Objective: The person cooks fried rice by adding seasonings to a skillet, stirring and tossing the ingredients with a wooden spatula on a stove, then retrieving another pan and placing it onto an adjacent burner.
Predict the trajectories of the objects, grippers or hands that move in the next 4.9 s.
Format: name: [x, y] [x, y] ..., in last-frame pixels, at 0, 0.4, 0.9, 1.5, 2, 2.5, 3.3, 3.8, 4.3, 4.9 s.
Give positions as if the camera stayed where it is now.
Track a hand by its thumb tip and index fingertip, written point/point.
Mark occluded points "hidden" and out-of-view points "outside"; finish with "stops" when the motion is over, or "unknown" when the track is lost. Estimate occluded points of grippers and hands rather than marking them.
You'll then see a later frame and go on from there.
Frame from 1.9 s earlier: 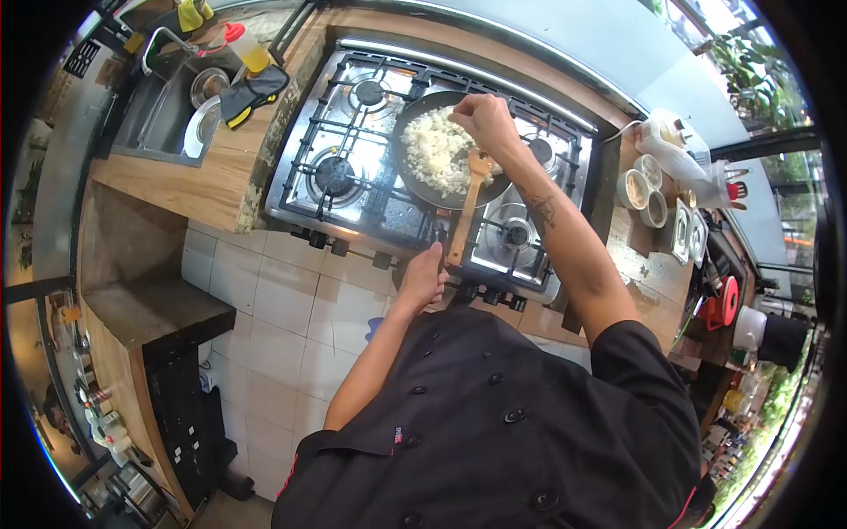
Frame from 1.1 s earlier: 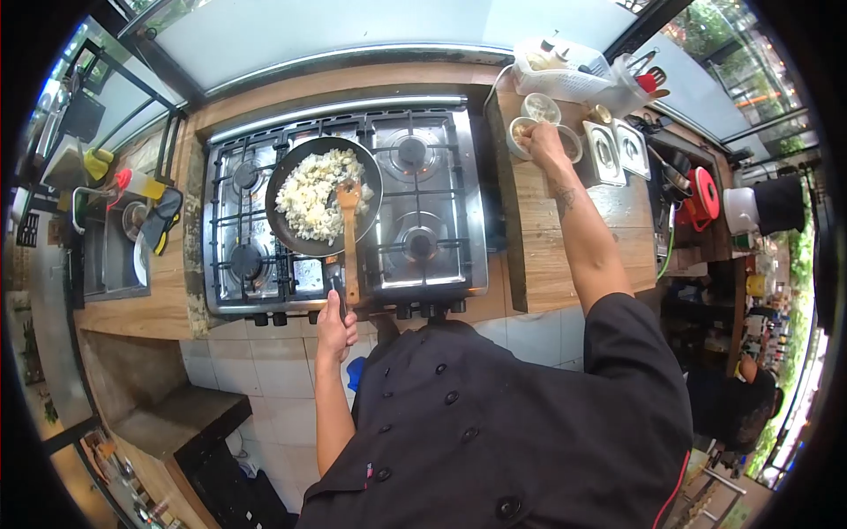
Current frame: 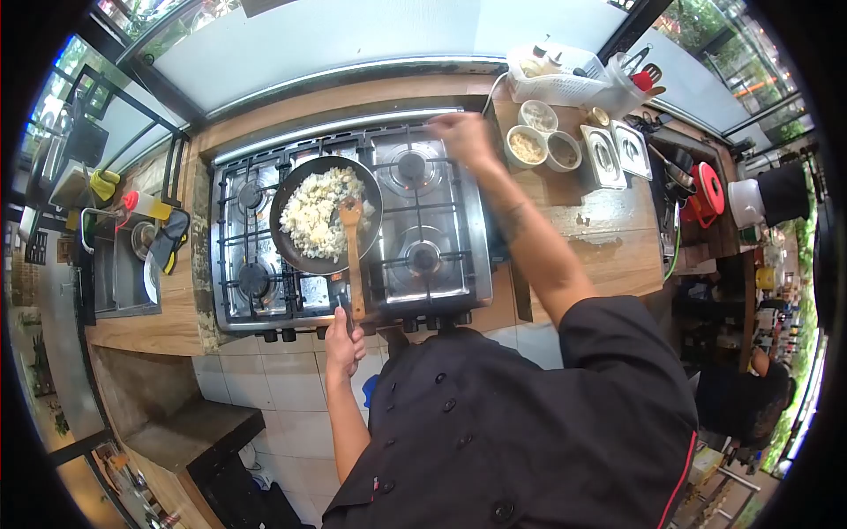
black skillet with fried rice: [326, 217] [329, 214] [324, 217] [326, 218] [330, 219] [319, 224] [298, 233] [310, 248] [319, 237] [312, 228]
wooden spatula: [353, 258] [353, 258] [353, 258] [353, 258] [353, 258] [353, 258] [353, 258] [365, 258] [374, 227] [342, 228]
left hand: [336, 308]/[355, 321] [340, 306]/[358, 320] [343, 307]/[357, 315] [343, 307]/[360, 318] [341, 306]/[358, 321] [341, 308]/[356, 316] [322, 314]/[340, 328] [335, 326]/[357, 337] [339, 313]/[360, 328] [317, 310]/[334, 327]
right hand: [433, 127]/[434, 125] [529, 117]/[531, 113] [438, 114]/[435, 108] [466, 137]/[470, 130] [558, 148]/[558, 147] [386, 176]/[385, 170] [267, 170]/[268, 155] [347, 313]/[369, 287] [398, 304]/[396, 284] [328, 258]/[332, 256]

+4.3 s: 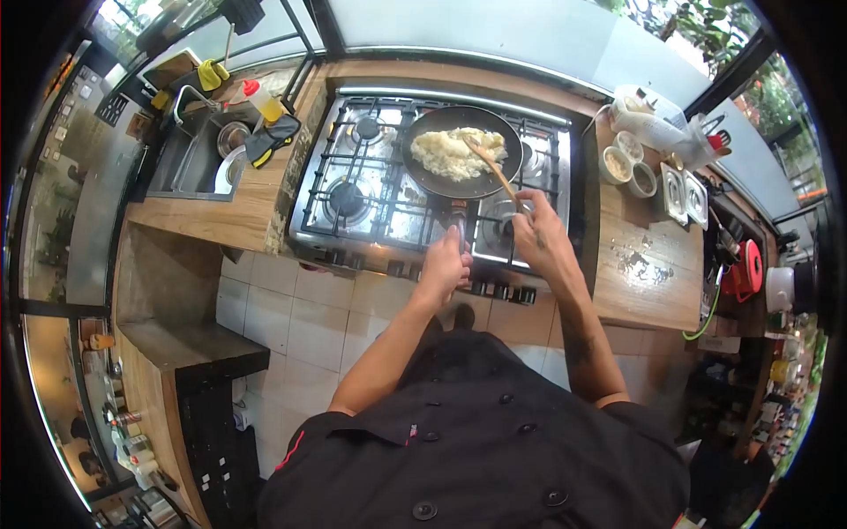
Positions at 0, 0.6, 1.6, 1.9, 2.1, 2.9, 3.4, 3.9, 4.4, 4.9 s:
black skillet with fried rice: [463, 155] [439, 160] [426, 157] [427, 159] [428, 157] [426, 131] [430, 158] stops
wooden spatula: [498, 173] [453, 178] [461, 177] [462, 172] [447, 178] [468, 154] [458, 181] [450, 161] [465, 201] [475, 201]
left hand: [454, 225]/[466, 247] [416, 232]/[424, 253] [399, 228]/[405, 249] [401, 232]/[407, 251] [404, 231]/[410, 250] [402, 205]/[411, 227] [404, 230]/[411, 248] stops
right hand: [521, 221]/[521, 208] [448, 186]/[449, 188] [453, 186]/[456, 184] [453, 181]/[457, 182] [441, 184]/[442, 186] [473, 181]/[476, 173] [455, 193]/[456, 188] [440, 171]/[439, 167] [465, 208]/[465, 208] [473, 206]/[474, 205]

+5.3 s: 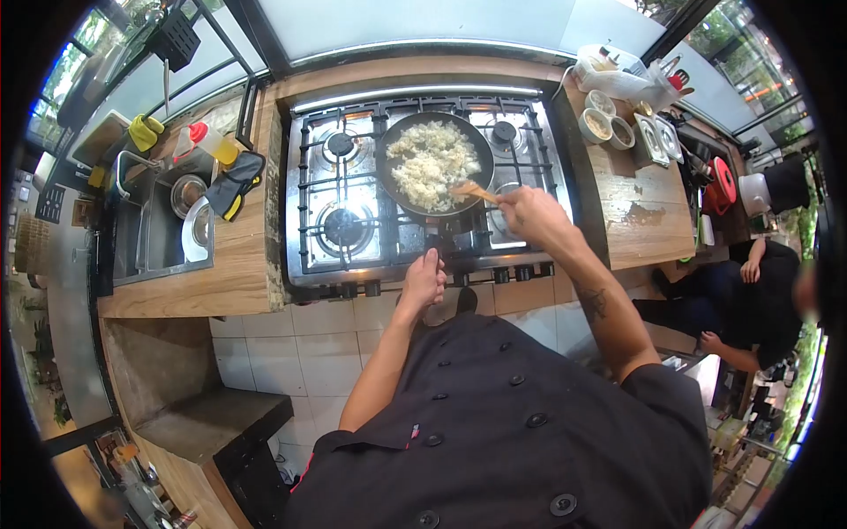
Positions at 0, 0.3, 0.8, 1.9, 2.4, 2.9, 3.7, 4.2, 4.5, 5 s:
wooden spatula: [490, 197] [483, 195] [492, 171] [468, 145] [469, 150] [430, 170] [490, 194] [465, 208] [479, 175] [480, 166]
left hand: [432, 251]/[441, 267] [434, 249]/[444, 267] [430, 266]/[437, 286] [414, 238]/[422, 260] [413, 241]/[421, 261] [416, 243]/[424, 262] [425, 247]/[432, 265] [426, 250]/[433, 267] [428, 236]/[439, 257] [437, 250]/[445, 266]
right hand: [510, 208]/[506, 207] [508, 205]/[504, 202] [523, 196]/[518, 188] [493, 164]/[492, 160] [483, 171]/[482, 164] [443, 181]/[439, 178] [511, 207]/[508, 209] [482, 222]/[481, 222] [505, 201]/[499, 192] [497, 186]/[492, 178]

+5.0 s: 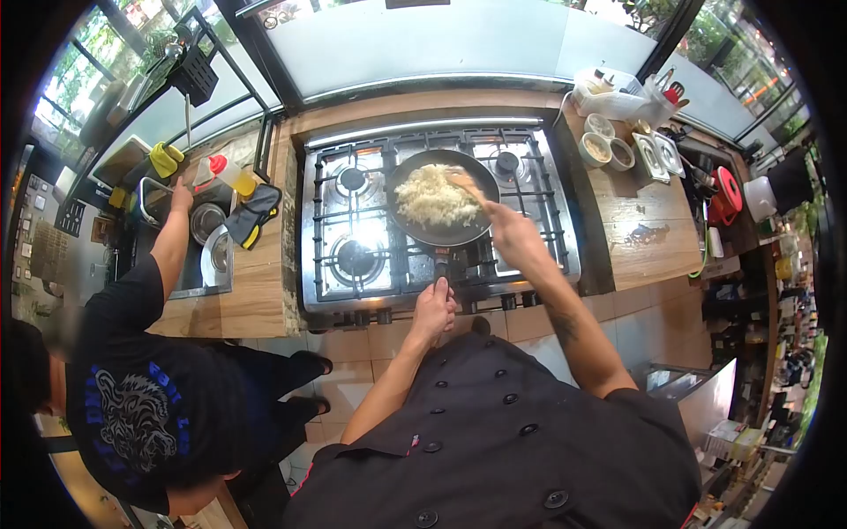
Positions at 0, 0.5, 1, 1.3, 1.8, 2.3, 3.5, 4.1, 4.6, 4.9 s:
black skillet with fried rice: [442, 198] [440, 200] [439, 201] [438, 200] [445, 196] [448, 205] [442, 178] [443, 206] stops
wooden spatula: [479, 197] [446, 203] [458, 189] [474, 200] [487, 194] [482, 205] [498, 198] [460, 199] [481, 212] [492, 217]
left hand: [442, 278]/[450, 293] [437, 280]/[444, 295] [439, 281]/[445, 295] [439, 280]/[445, 295] [439, 251]/[448, 270] [444, 285]/[453, 300] [447, 261]/[457, 279] [444, 287]/[453, 302] stops
right hand: [496, 216]/[491, 208] [461, 219]/[460, 218] [468, 200]/[463, 196] [482, 213]/[482, 214] [509, 211]/[502, 203] [496, 219]/[493, 214] [527, 225]/[521, 214] [474, 217]/[469, 214] [497, 224]/[495, 222] [506, 231]/[503, 229]

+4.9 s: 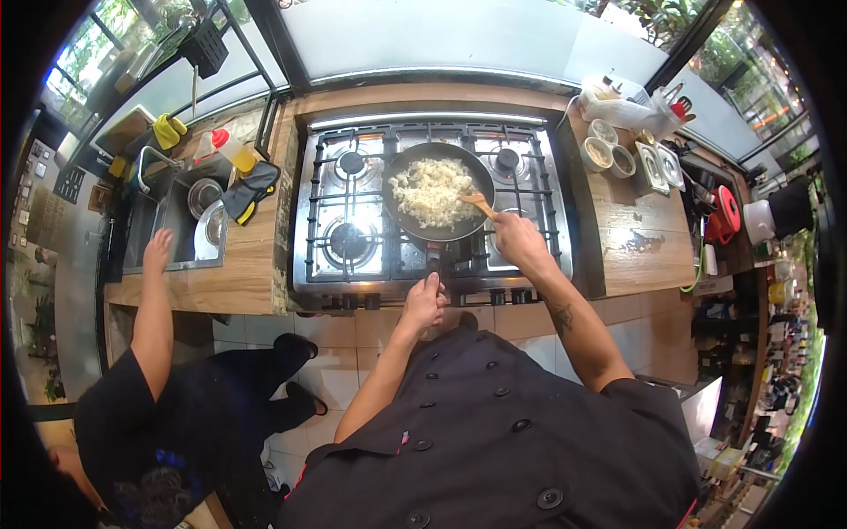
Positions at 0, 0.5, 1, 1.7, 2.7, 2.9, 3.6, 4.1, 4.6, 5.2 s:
wooden spatula: [487, 209] [487, 195] [479, 198] [472, 195] [495, 178] [484, 189] [441, 195] [497, 171] [449, 186] [474, 193]
left hand: [433, 273]/[441, 289] [433, 272]/[439, 288] [433, 268]/[440, 285] [432, 270]/[438, 286] [439, 271]/[447, 290] [441, 267]/[449, 283] [432, 262]/[440, 280] [426, 266]/[438, 284] [428, 264]/[439, 280] [427, 254]/[441, 269]
right hand: [500, 224]/[498, 222] [500, 209]/[497, 204] [486, 209]/[486, 208] [486, 213]/[484, 207] [525, 203]/[521, 189] [497, 211]/[496, 202] [456, 203]/[453, 202] [517, 195]/[512, 181] [462, 197]/[458, 199] [493, 207]/[488, 203]

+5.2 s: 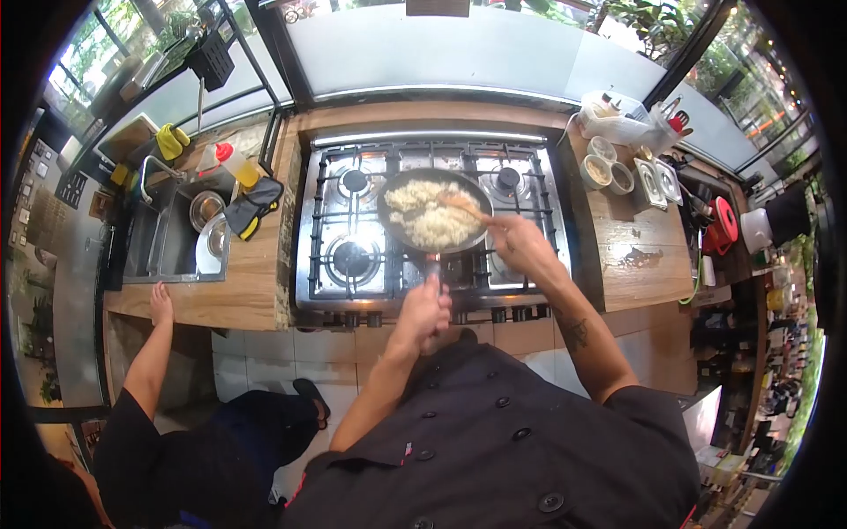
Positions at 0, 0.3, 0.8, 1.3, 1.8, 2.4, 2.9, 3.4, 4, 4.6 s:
black skillet with fried rice: [435, 213] [435, 216] [433, 214] [434, 215] [440, 206] [439, 211] [437, 208] [428, 191] [423, 195] [422, 198]
wooden spatula: [478, 214] [488, 209] [455, 207] [441, 228] [494, 203] [446, 213] [461, 216] [470, 187] [429, 209] [462, 221]
left hand: [431, 274]/[445, 289] [427, 290]/[439, 308] [428, 293]/[438, 307] [427, 292]/[437, 307] [433, 291]/[444, 308] [432, 288]/[442, 304] [427, 279]/[437, 298] [407, 266]/[417, 286] [401, 268]/[407, 286] [400, 267]/[406, 286]
right hand: [496, 228]/[491, 224] [513, 230]/[506, 219] [465, 223]/[463, 222] [453, 239]/[451, 240] [516, 228]/[511, 217] [453, 221]/[447, 218] [478, 233]/[473, 225] [486, 209]/[484, 201] [435, 220]/[433, 215] [467, 231]/[467, 228]

